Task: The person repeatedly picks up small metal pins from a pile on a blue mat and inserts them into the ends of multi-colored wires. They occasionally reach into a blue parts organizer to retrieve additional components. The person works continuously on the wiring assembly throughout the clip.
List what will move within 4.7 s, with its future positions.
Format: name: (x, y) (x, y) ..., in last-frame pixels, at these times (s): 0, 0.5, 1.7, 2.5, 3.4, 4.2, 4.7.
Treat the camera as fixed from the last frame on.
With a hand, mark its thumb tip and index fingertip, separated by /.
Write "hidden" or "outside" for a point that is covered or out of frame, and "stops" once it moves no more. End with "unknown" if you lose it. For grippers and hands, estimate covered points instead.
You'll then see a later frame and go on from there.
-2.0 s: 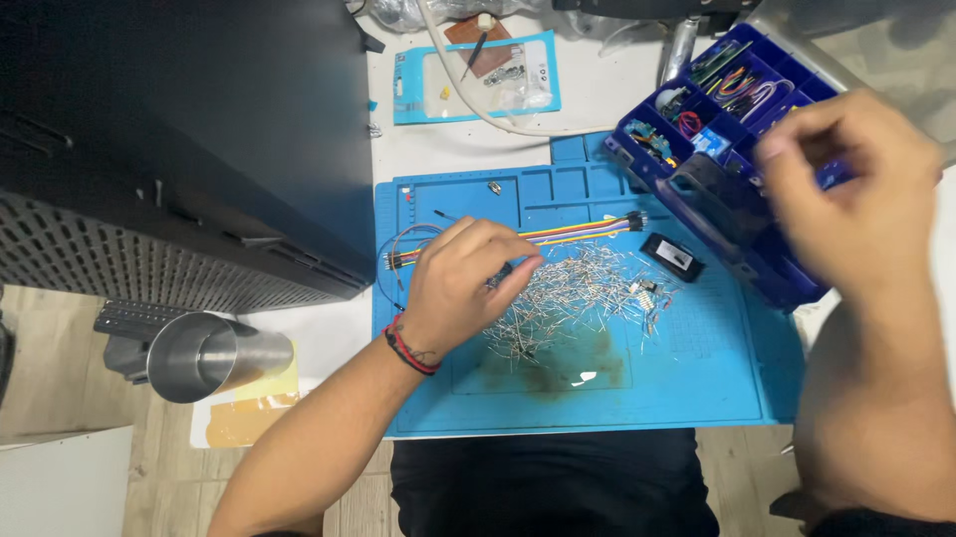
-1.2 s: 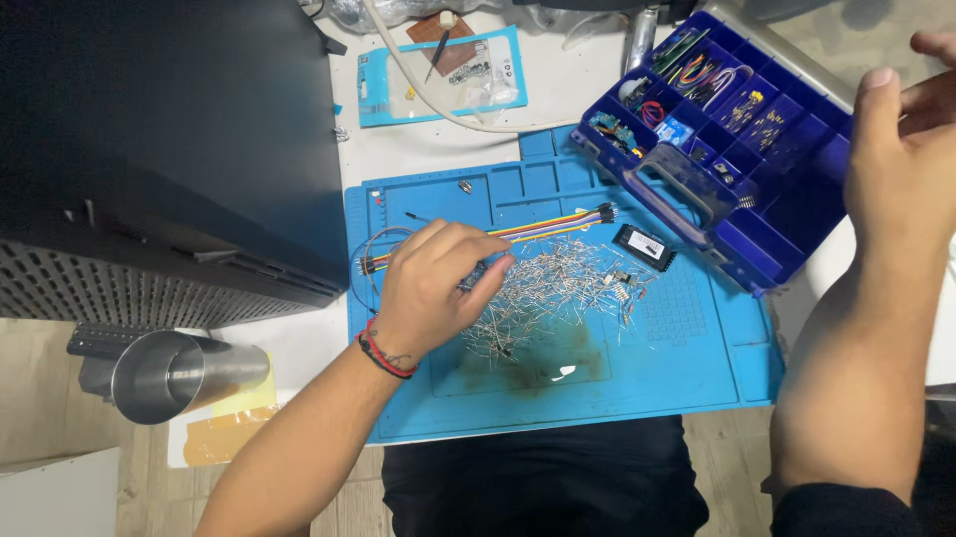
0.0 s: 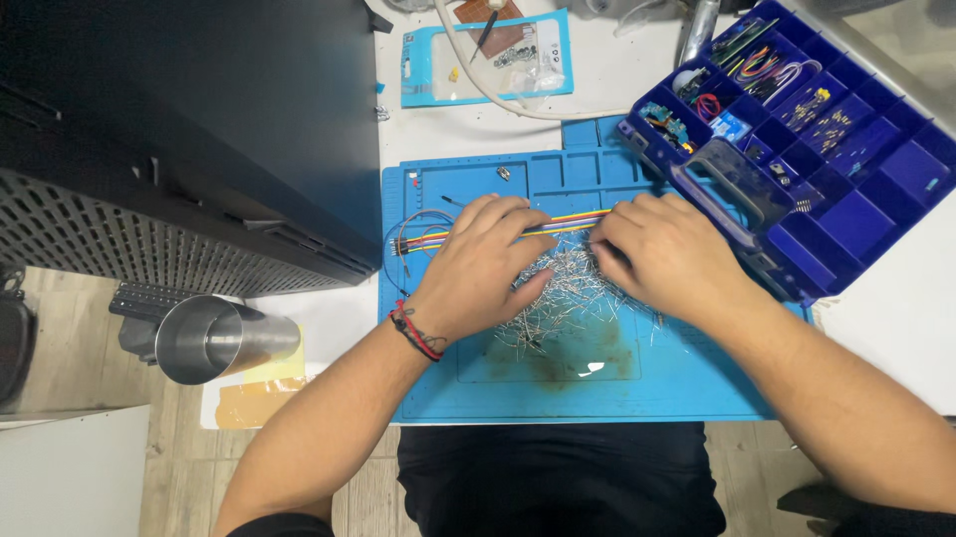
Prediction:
left hand: (545, 271)/(552, 242) (560, 267)/(562, 261) (555, 259)/(554, 258) (569, 284)/(578, 252) (567, 281)/(579, 278) stops
right hand: (596, 248)/(607, 244) (577, 264)/(575, 261) (575, 261)/(582, 256) (585, 275)/(589, 272) stops

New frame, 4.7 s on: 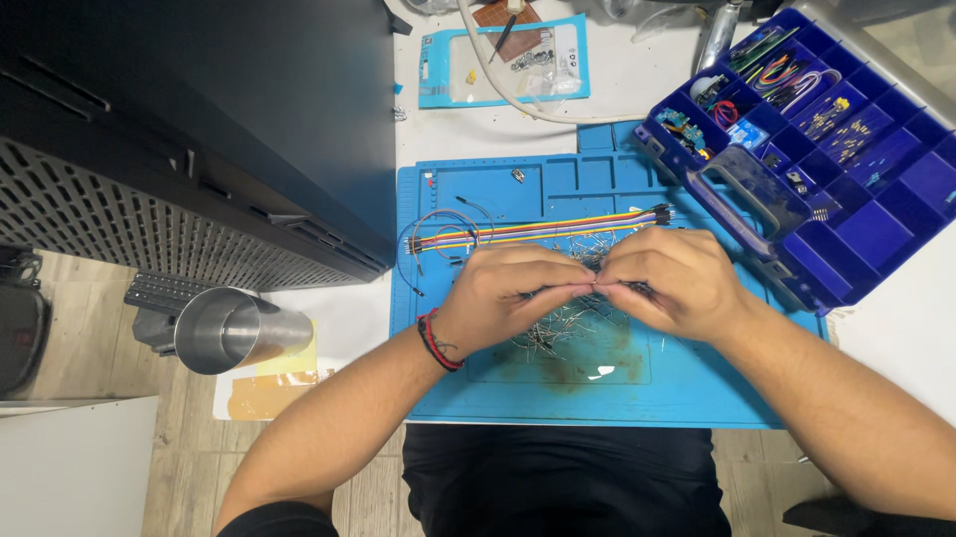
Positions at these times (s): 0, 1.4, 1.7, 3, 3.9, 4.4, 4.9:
left hand: (582, 286)/(595, 279) (571, 263)/(572, 261) (571, 259)/(572, 260) (546, 271)/(547, 261) (578, 288)/(579, 254) (580, 278)/(584, 270) (571, 272)/(586, 266)
right hand: (601, 279)/(602, 281) (815, 172)/(800, 192) outside (608, 294)/(609, 264) (597, 261)/(599, 261) (598, 266)/(588, 268) (588, 272)/(588, 267)

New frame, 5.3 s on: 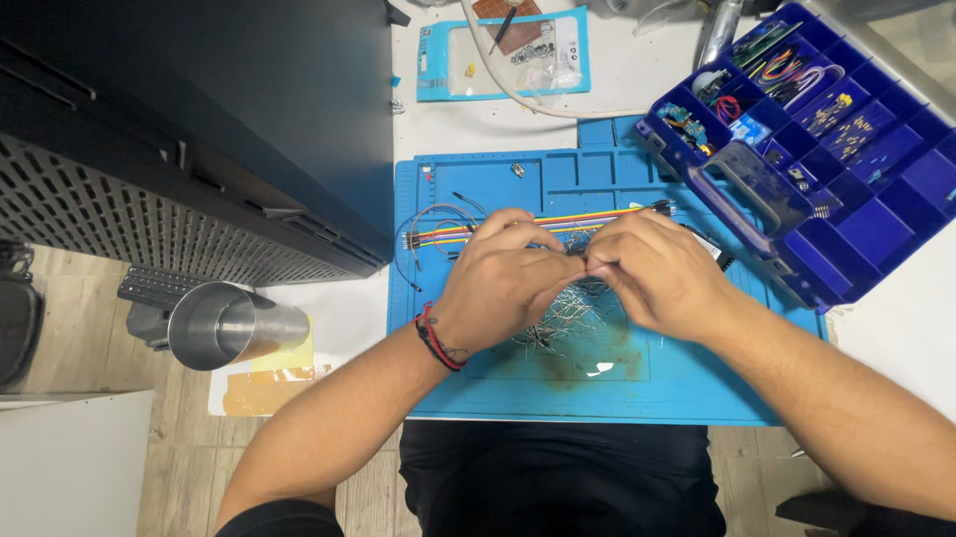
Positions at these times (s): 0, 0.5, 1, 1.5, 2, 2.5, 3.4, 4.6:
right hand: (593, 264)/(600, 267) (597, 262)/(602, 263) (598, 264)/(601, 255) (596, 264)/(598, 260) (597, 264)/(600, 263) (596, 262)/(598, 262) (595, 263)/(597, 262) (874, 88)/(874, 71)

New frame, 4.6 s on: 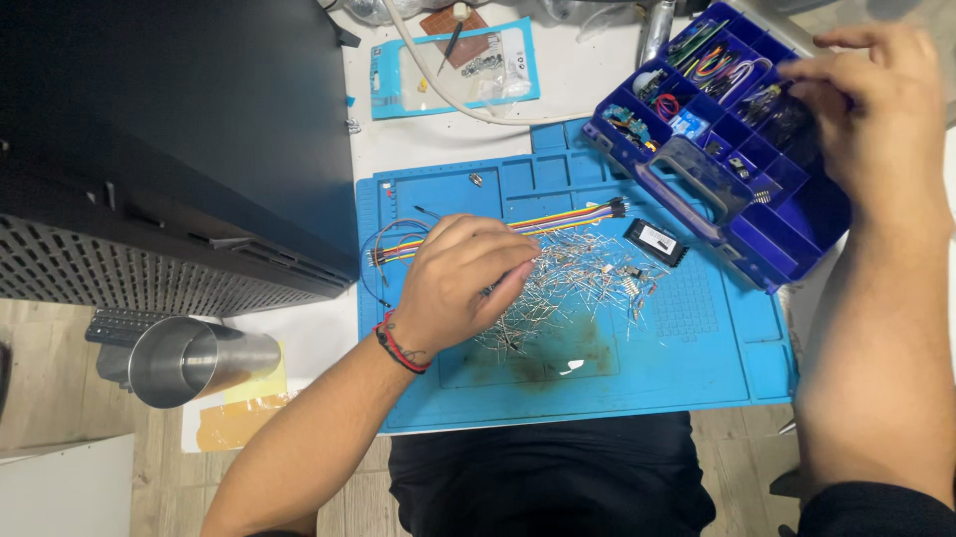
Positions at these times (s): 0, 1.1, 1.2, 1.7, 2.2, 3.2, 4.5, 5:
white wire: hidden (462, 284) (463, 281) (484, 262) (527, 261) (564, 210) (589, 248) (559, 270)
black jumper wire: hidden (487, 271) (486, 266) (481, 242) (475, 213) (516, 197) stops
left hand: (531, 264)/(534, 258) (465, 289)/(455, 277) (468, 294)/(461, 283) (472, 263)/(459, 269) (510, 260)/(507, 260) (409, 185)/(421, 166) (545, 318)/(567, 310) (550, 329)/(569, 328)
right hand: (796, 74)/(792, 59) (580, 260)/(584, 235) (578, 260)/(580, 237) (560, 271)/(559, 252) (536, 267)/(527, 250) (577, 223)/(580, 223) (615, 190)/(612, 190) (570, 205)/(564, 206)

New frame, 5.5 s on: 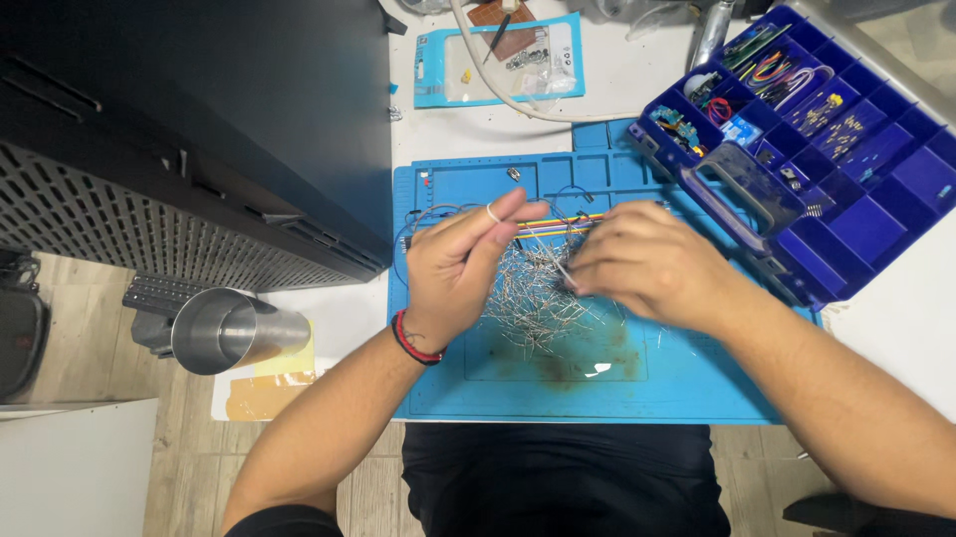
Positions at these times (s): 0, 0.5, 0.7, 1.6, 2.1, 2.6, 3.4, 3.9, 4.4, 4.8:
white wire: (538, 245) (585, 268) (609, 278) (574, 253) (569, 268) (585, 290) (582, 263) stops
left hand: (510, 225)/(523, 194) (563, 258)/(588, 237) (578, 289)/(593, 291) (566, 262)/(590, 240) (569, 289)/(584, 292) (581, 296)/(602, 283) (568, 267)/(579, 259) (566, 265)/(574, 258) (564, 259)/(567, 252) (564, 258)/(565, 252)
right hand: (572, 283)/(572, 283) (616, 290)/(610, 293) (630, 249)/(628, 261) (594, 265)/(591, 258) (584, 286)/(584, 282) (592, 286)/(592, 280) (595, 260)/(596, 260) (595, 244)/(586, 246) (594, 253)/(584, 243) (579, 275)/(575, 244)

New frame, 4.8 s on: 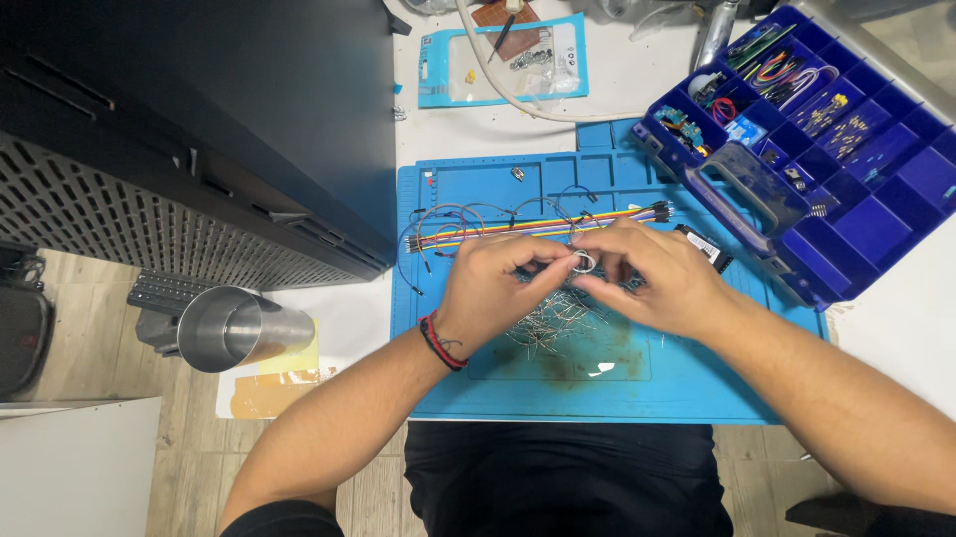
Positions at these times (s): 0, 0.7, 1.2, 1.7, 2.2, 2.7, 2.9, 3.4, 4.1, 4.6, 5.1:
white wire: (584, 263) (584, 255) (589, 255) (590, 257) (582, 257) (580, 247) (585, 253) (592, 257) (721, 111) stops
left hand: (571, 258)/(571, 252) (565, 255)/(571, 254) (572, 257)/(588, 234) (578, 270)/(592, 243) (579, 266)/(584, 243) (572, 256)/(581, 242) (574, 259)/(588, 246) (572, 260)/(582, 236) (569, 254)/(566, 231) (564, 253)/(562, 234) (495, 237)/(528, 248)
right hand: (585, 275)/(581, 244) (602, 249)/(600, 249) (612, 244)/(607, 242) (613, 244)/(614, 240) (597, 255)/(604, 256) (603, 241)/(599, 239) (595, 248)/(595, 243) (608, 256)/(611, 255) (739, 95)/(732, 102) (757, 130)/(719, 109) (669, 195)/(637, 184)

